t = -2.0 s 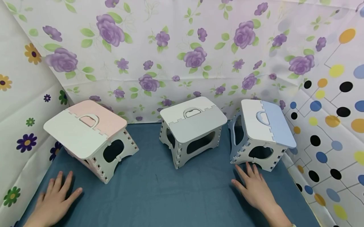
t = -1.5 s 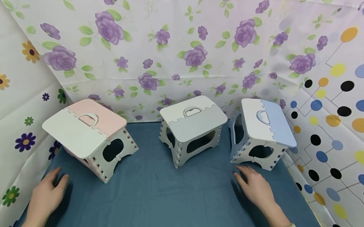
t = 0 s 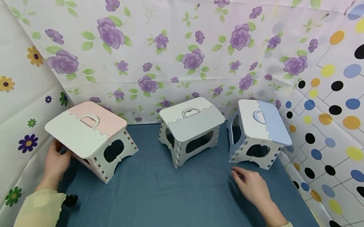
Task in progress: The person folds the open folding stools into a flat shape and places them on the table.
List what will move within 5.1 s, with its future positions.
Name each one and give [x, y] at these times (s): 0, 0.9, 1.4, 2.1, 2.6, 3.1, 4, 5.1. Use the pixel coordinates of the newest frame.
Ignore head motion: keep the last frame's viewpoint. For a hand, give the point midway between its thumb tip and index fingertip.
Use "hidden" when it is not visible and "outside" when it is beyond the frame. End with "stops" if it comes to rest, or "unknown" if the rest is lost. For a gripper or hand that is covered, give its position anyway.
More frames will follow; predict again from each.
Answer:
pink and white folding stool: [92, 138] [92, 139] [90, 141] [89, 146] [90, 148] [95, 147] [98, 147] [112, 146]
left hand: [66, 140] [65, 143] [63, 147] [63, 159] [67, 162] [78, 164] [83, 164] [97, 165]
right hand: [228, 168] [226, 168] [225, 167] [211, 165] [197, 163] [177, 166] [151, 159] [146, 160]

